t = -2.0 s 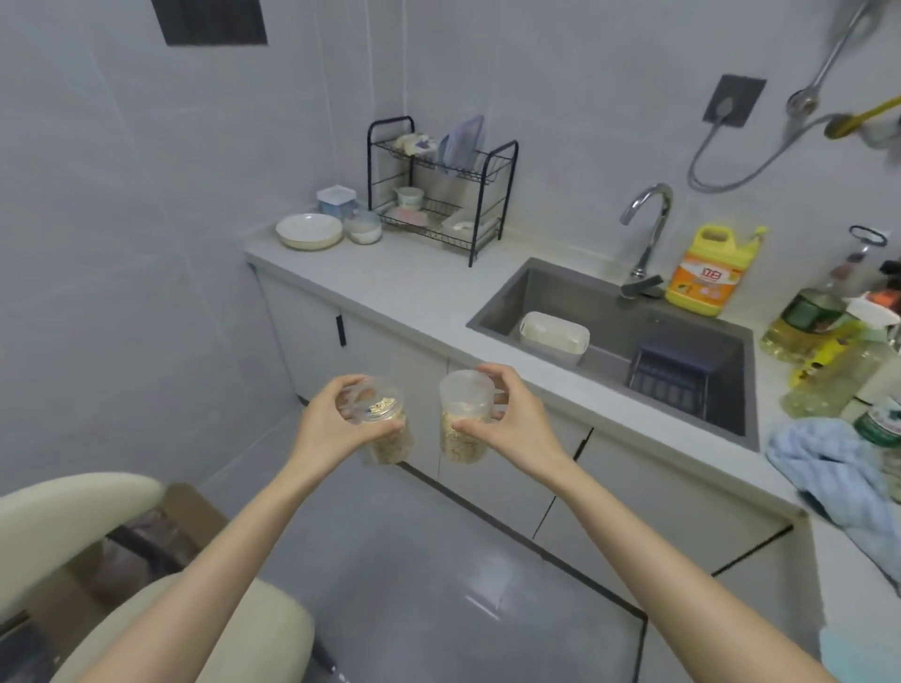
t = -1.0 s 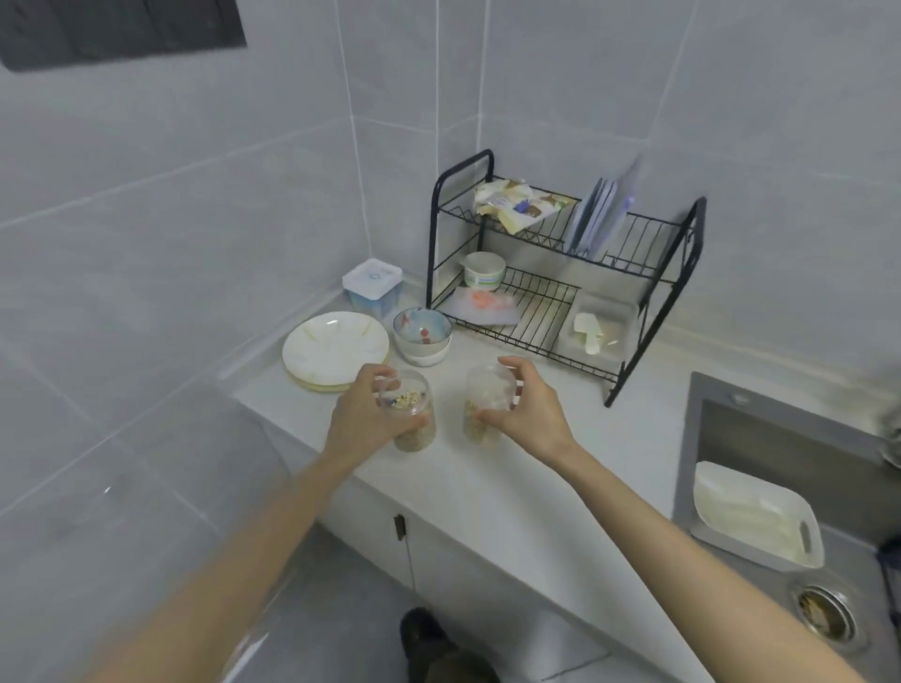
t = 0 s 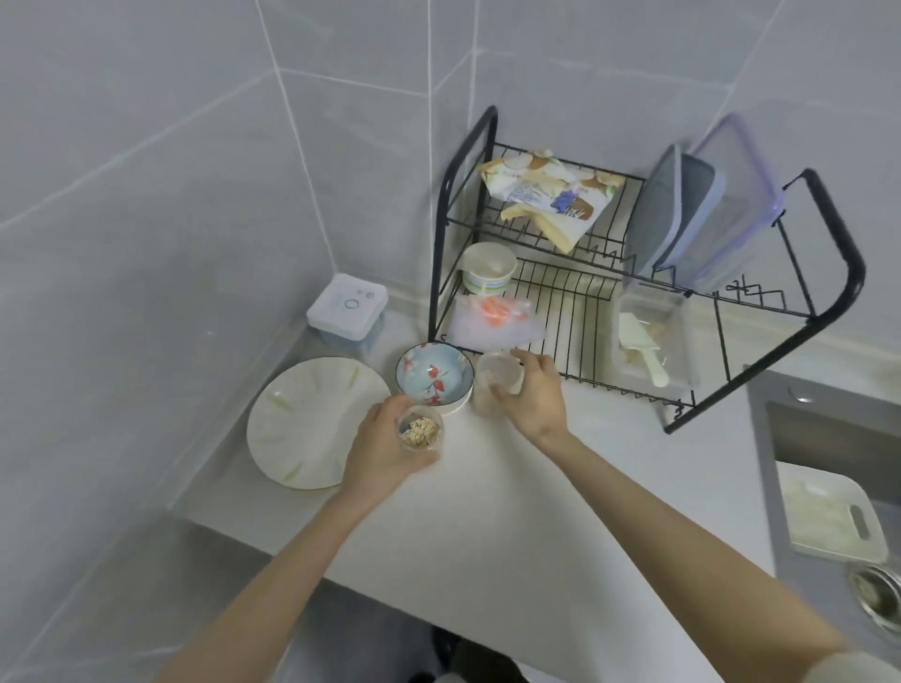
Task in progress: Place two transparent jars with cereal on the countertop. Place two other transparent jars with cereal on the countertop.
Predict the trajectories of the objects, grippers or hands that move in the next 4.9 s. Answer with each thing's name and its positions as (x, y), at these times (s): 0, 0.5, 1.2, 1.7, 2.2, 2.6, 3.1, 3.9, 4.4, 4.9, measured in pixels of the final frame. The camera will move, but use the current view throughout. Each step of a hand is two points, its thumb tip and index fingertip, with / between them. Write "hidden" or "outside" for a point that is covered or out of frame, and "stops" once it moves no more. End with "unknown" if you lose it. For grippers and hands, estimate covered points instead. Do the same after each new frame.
left hand: (439, 457)/(417, 404) (489, 447)/(500, 417) outside unknown
right hand: (492, 387)/(512, 354) (609, 476)/(610, 444) outside unknown

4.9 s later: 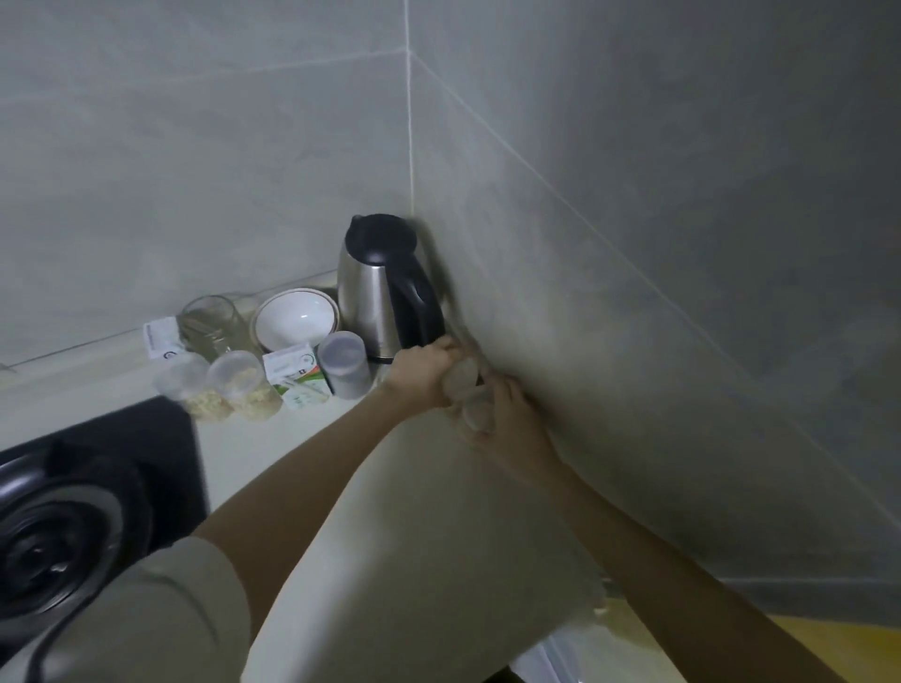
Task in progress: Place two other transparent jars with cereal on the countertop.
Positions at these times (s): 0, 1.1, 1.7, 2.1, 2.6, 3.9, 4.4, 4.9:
lidded transparent jar with cereal: (460, 377) outside hidden hidden hidden hidden hidden hidden
lidded transparent jar with cereal: (479, 413) outside hidden hidden hidden hidden hidden hidden
left hand: (458, 397)/(462, 348) outside unknown
right hand: (466, 429)/(484, 377) outside unknown

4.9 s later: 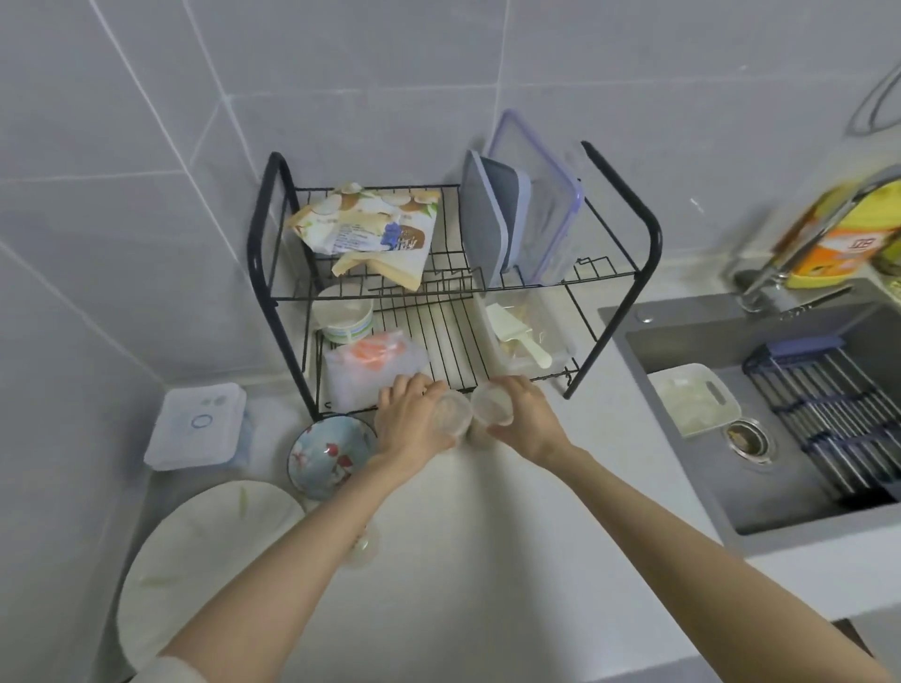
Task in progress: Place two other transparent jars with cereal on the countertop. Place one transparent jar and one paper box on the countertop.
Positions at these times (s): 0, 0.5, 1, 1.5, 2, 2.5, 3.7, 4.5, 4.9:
lidded transparent jar with cereal: (490, 411) (507, 418) stops
left hand: (460, 433)/(448, 388) (499, 397)/(502, 362) (856, 477)/(870, 434) outside unknown
right hand: (489, 429)/(494, 378) (569, 426)/(569, 388) outside outside unknown

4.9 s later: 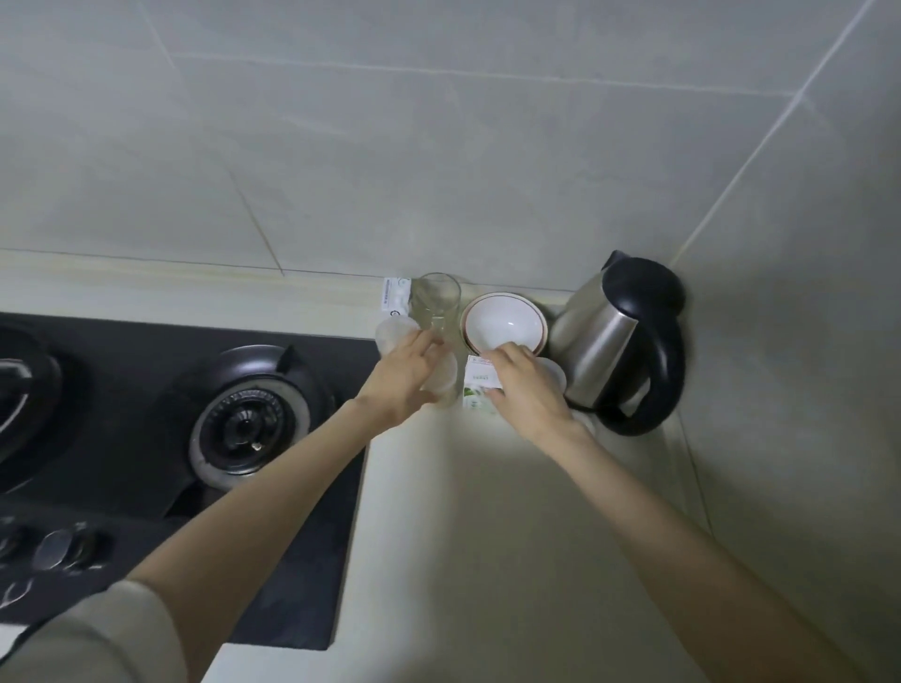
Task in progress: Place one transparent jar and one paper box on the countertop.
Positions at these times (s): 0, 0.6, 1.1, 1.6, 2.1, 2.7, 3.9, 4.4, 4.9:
lidded transparent jar with cereal: (438, 373) (247, 455) outside hidden hidden hidden hidden hidden hidden
green and white paper box: (481, 383) (344, 408) outside hidden hidden hidden hidden hidden hidden
left hand: (437, 392)/(448, 340) (253, 483)/(197, 399) unknown
right hand: (485, 383)/(483, 349) (321, 413)/(321, 365) outside unknown

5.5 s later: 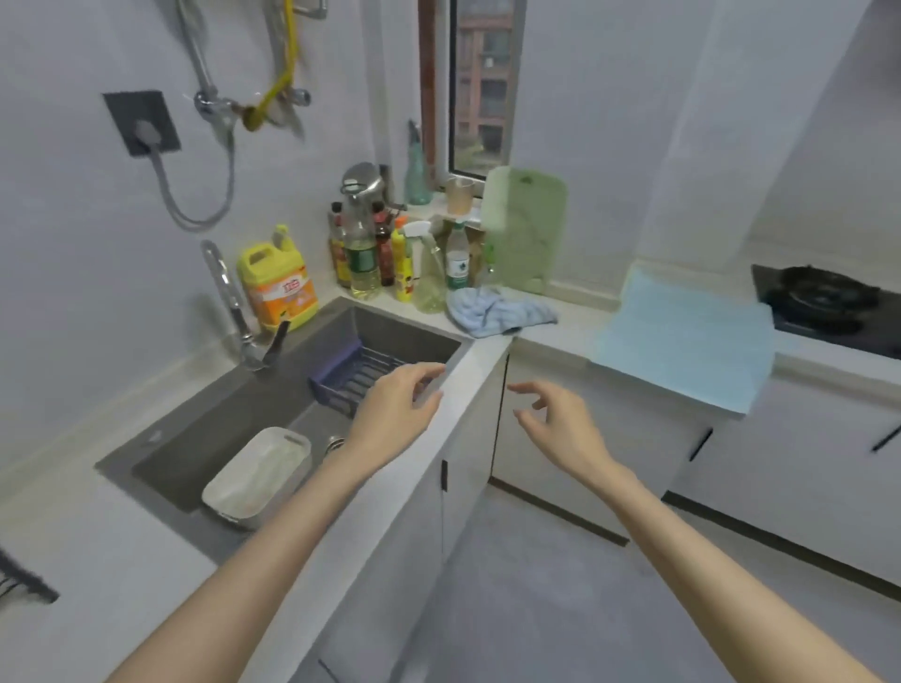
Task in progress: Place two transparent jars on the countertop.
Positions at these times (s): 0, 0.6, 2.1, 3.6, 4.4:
left hand: (439, 391)/(444, 366) (736, 303)/(742, 288) outside outside outside
right hand: (516, 409)/(507, 385) (804, 344)/(797, 324) outside outside outside

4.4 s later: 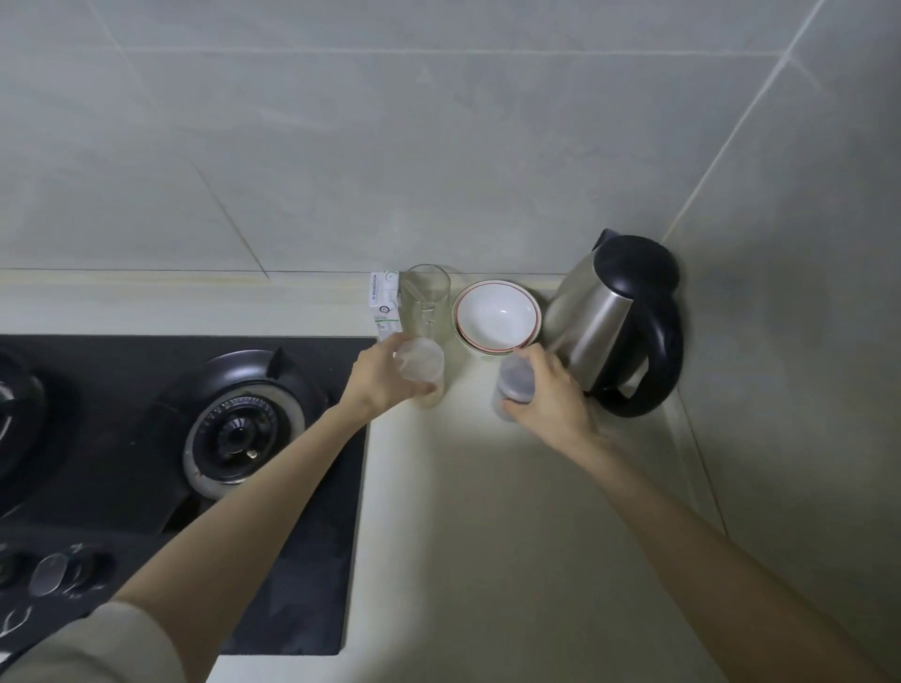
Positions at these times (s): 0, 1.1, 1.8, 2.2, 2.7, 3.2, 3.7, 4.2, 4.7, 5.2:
lidded transparent jar with cereal: (420, 370) outside hidden hidden hidden hidden hidden hidden hidden hidden
transparent jar with gray contents: (515, 386) outside hidden hidden hidden hidden hidden hidden hidden hidden
left hand: (438, 387)/(417, 338) outside unknown
right hand: (505, 403)/(519, 359) outside unknown

